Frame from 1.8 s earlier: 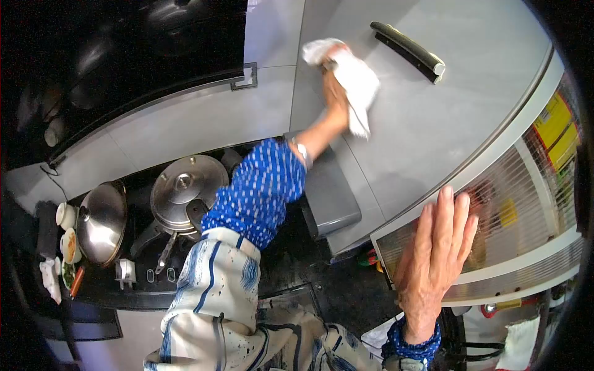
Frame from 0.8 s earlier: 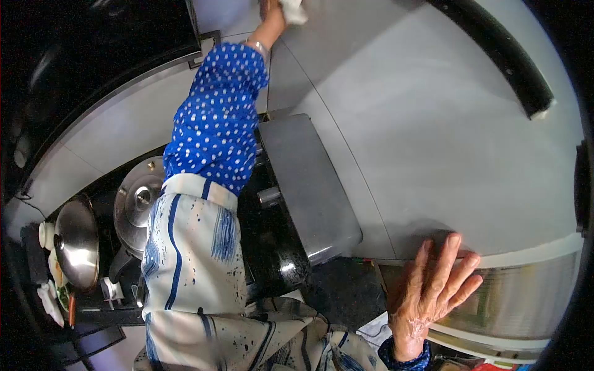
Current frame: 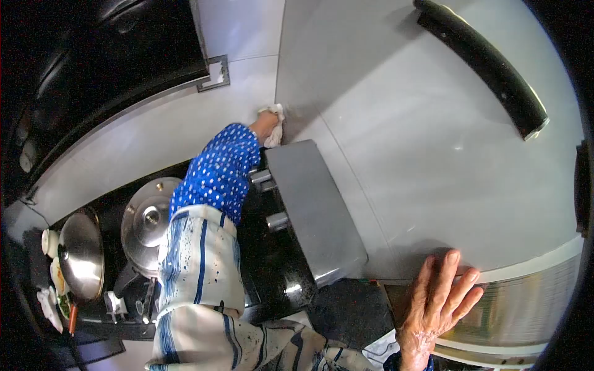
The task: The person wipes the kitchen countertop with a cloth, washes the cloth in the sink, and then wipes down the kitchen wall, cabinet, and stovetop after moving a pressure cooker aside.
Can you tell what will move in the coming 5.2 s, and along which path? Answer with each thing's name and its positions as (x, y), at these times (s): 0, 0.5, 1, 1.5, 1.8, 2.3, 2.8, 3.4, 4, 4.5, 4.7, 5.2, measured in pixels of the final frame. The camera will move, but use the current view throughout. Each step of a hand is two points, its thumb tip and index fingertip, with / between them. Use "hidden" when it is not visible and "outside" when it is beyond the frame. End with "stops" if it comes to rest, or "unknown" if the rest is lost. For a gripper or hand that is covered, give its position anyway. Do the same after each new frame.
white cleaning cloth: (275, 125) (287, 11) outside outside hidden hidden hidden hidden hidden hidden hidden hidden
left hand: (275, 119)/(277, 110) (299, 10)/(300, 6) unknown
right hand: (425, 282)/(432, 259) (419, 311)/(426, 286) (411, 274)/(422, 249) (412, 288)/(425, 265) (411, 286)/(422, 261) (412, 290)/(425, 264) (412, 281)/(424, 252) (413, 296)/(429, 266) (409, 296)/(422, 266) (408, 292)/(419, 268) stops

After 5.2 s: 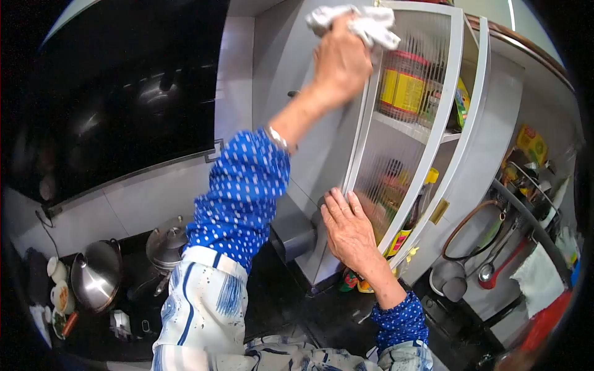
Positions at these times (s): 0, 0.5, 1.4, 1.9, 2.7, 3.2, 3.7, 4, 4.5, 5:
white cleaning cloth: (360, 23) (332, 78) outside (373, 3) outside outside outside (338, 4) (355, 10) (348, 81)
left hand: (364, 45)/(360, 33) (325, 67)/(331, 55) outside outside outside outside outside outside outside unknown
right hand: (332, 225)/(328, 204) (343, 255)/(337, 235) (365, 305)/(363, 285) (366, 316)/(361, 295) (369, 320)/(368, 300) (365, 312)/(365, 293) (374, 311)/(375, 293) (366, 321)/(366, 304) (364, 308)/(363, 290) unknown

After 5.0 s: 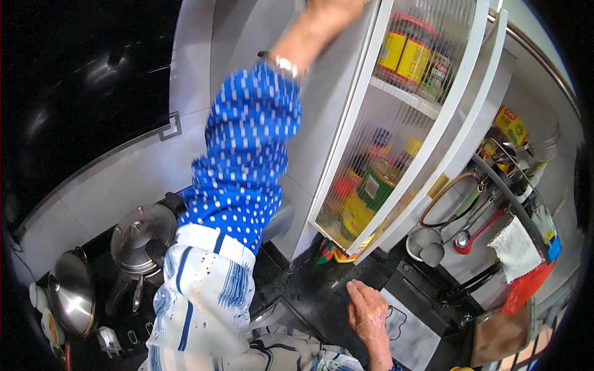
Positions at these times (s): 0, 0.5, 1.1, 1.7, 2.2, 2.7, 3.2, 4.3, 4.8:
white cleaning cloth: (338, 40) (317, 145) (244, 90) (296, 162) (306, 207) (319, 257) (302, 304) (287, 282) (287, 282)
steel pressure cooker with black handles: (145, 241) (145, 241) (145, 241) (145, 241) (145, 241) (145, 241) (145, 241) (145, 241) (193, 234)

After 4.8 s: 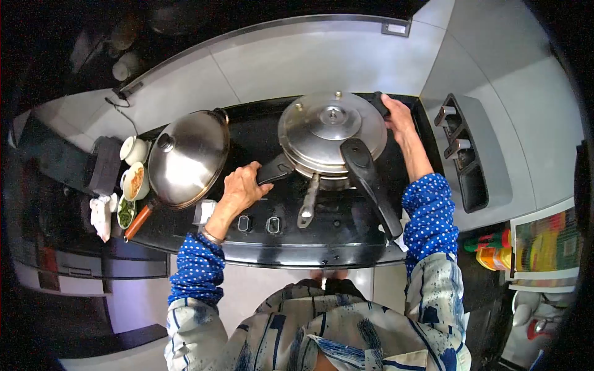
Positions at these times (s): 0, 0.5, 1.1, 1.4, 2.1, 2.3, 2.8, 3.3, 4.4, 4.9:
white cleaning cloth: (399, 241) (399, 241) (399, 241) (399, 241) (399, 241) (399, 241) (399, 241) (399, 241) (343, 125) (334, 22)
steel pressure cooker with black handles: (332, 134) (326, 135) (349, 199) (398, 254) (467, 290) (466, 290) (465, 288) (471, 304) (438, 253) (438, 253)
left hand: (268, 184)/(256, 166) (264, 187)/(261, 171) (258, 229)/(261, 217) (298, 257)/(306, 245) (401, 272)/(409, 263) (403, 270)/(409, 262) (404, 271)/(409, 263) (414, 284)/(422, 266) (233, 254)/(235, 255) (241, 248)/(244, 252)
right hand: (385, 95)/(385, 98) (387, 101)/(387, 101) (429, 181)/(433, 178) (467, 248)/(468, 243) (502, 293)/(504, 288) (501, 290)/(501, 285) (503, 287)/(502, 283) (511, 301)/(514, 299) (356, 123)/(362, 115) (349, 12)/(349, 11)

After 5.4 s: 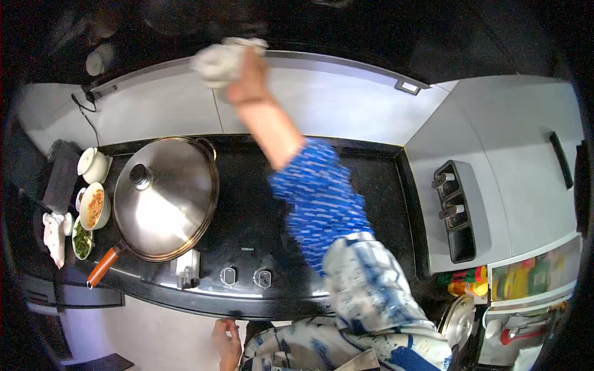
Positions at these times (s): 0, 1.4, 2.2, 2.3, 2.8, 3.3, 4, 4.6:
white cleaning cloth: (223, 61) outside (395, 106) (398, 107) (219, 65) (383, 77) (157, 79) (264, 83)
left hand: (231, 322)/(232, 324) (211, 329)/(214, 328) (216, 335)/(221, 337) (216, 335)/(221, 337) (221, 334)/(222, 335) (228, 330)/(230, 330) (221, 346)/(223, 346) (221, 346)/(223, 344)
right hand: (251, 44)/(240, 45) (131, 17)/outside (401, 91)/(406, 85) (414, 93)/(409, 88) (249, 46)/(254, 48) (397, 75)/(395, 73) (152, 90)/(144, 83) (283, 101)/(273, 92)

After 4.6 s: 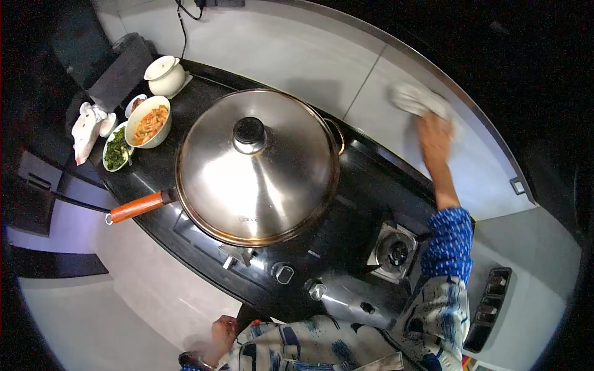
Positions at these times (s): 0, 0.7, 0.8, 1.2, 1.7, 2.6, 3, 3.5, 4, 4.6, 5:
white cleaning cloth: (420, 100) (360, 67) (421, 87) (471, 130) (510, 185) (505, 219) (503, 217) (414, 172) (467, 213) (445, 212) (440, 166)
left hand: (231, 323)/(233, 322) (227, 317)/(229, 317) (228, 319)/(231, 319) (231, 325)/(231, 325) (239, 318)/(238, 317) (250, 320)/(248, 318) (250, 324)/(248, 322) (253, 326)/(255, 326) (252, 326)/(253, 327) (254, 325)/(255, 323) (248, 326)/(248, 325)
right hand: (425, 129)/(421, 114) (366, 88)/(362, 77) (424, 116)/(421, 102) (447, 119)/(454, 110) (488, 164)/(505, 161) (499, 206)/(511, 206) (492, 203)/(507, 204) (396, 169)/(397, 164) (453, 210)/(456, 198) (451, 205)/(452, 196) (430, 164)/(438, 160)

